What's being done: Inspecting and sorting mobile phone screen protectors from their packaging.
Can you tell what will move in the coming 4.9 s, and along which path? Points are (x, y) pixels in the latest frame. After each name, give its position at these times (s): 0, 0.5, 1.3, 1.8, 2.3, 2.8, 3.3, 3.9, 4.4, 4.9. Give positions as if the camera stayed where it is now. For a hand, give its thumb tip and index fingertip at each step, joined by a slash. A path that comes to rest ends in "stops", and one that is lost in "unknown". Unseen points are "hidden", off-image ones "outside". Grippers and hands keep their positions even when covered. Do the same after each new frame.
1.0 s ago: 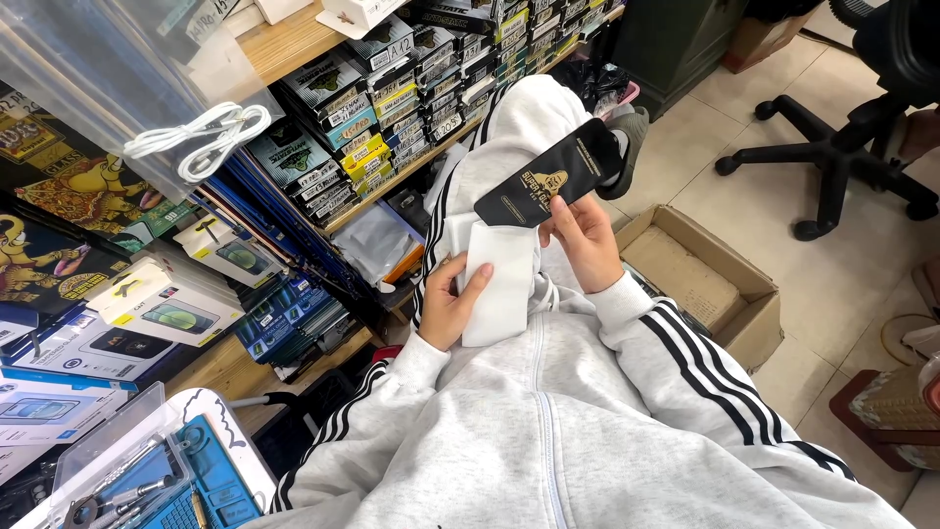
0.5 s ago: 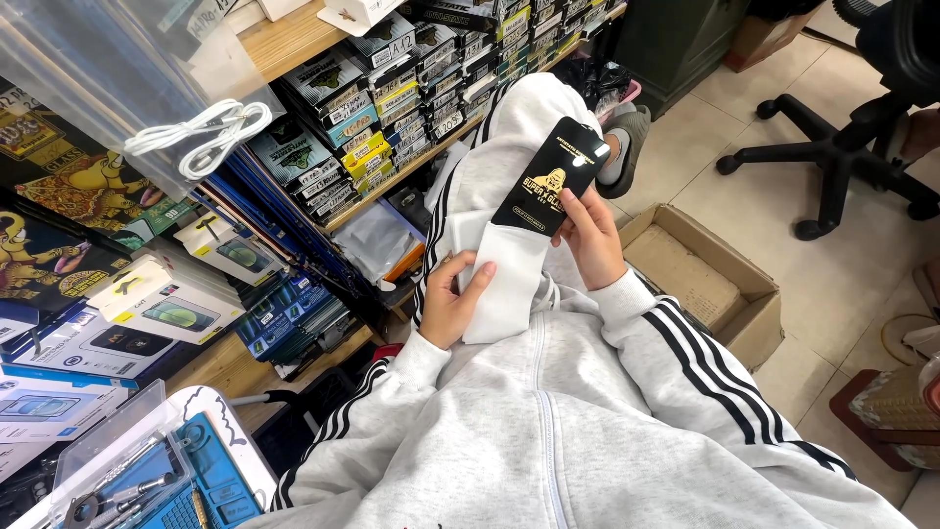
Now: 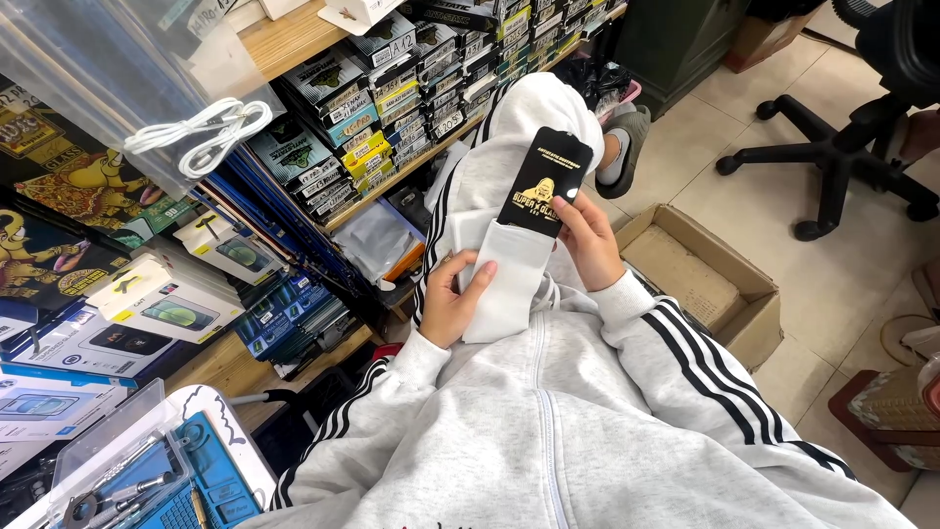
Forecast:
black screen protector with gold logo: (539, 191) (524, 207) (514, 231) (512, 242) (509, 248) (506, 253) (506, 257) (521, 242) (512, 264) (650, 202)
white translucent sleeve: (505, 282) (503, 282) (504, 282) (504, 281) (504, 281) (502, 283) (504, 282) (516, 262) (512, 264) (650, 202)
stack of white-sleeved screen protectors: (467, 253) (467, 252) (467, 253) (466, 253) (466, 253) (466, 253) (466, 254) (474, 259) (471, 259) (487, 274)
left hand: (495, 269)/(493, 271) (492, 265)/(494, 271) (493, 266)/(494, 271) (494, 266)/(495, 273) (494, 267)/(495, 274) (492, 266)/(493, 274) (493, 265)/(495, 272) (493, 268)/(497, 266) (491, 268)/(497, 266) (473, 262)/(492, 258)
right hand: (559, 194)/(549, 202) (535, 216)/(525, 201) (538, 220)/(554, 164) (523, 234)/(541, 169) (522, 237)/(534, 175) (523, 229)/(525, 183) (515, 236)/(520, 186) (542, 207)/(551, 175) (537, 219)/(541, 201) (688, 181)/(713, 157)

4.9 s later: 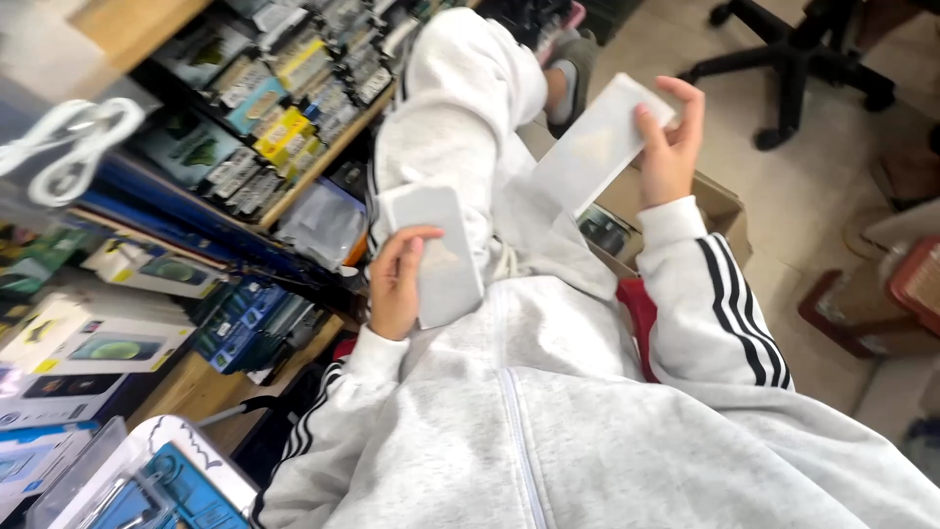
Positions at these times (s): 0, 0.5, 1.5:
black screen protector with gold logo: (602, 145) (694, 261) (673, 264)
white translucent sleeve: (602, 145) (694, 261) (673, 264)
right hand: (639, 116)/(662, 85) (726, 263)/(731, 257) (675, 271)/(683, 264)

